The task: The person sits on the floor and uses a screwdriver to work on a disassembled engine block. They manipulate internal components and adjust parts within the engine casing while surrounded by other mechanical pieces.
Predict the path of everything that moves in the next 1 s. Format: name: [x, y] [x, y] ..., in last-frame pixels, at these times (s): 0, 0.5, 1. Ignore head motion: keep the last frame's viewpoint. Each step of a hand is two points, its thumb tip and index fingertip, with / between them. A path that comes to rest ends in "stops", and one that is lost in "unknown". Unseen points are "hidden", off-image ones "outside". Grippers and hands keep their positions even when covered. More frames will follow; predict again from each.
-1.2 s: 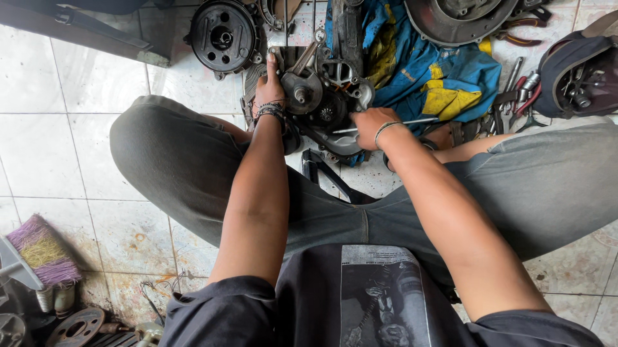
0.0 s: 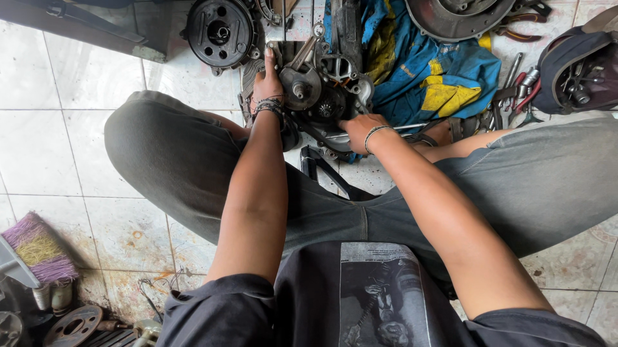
right hand: [357, 138]/[340, 127] [355, 131]/[344, 101] [355, 133]/[336, 109]

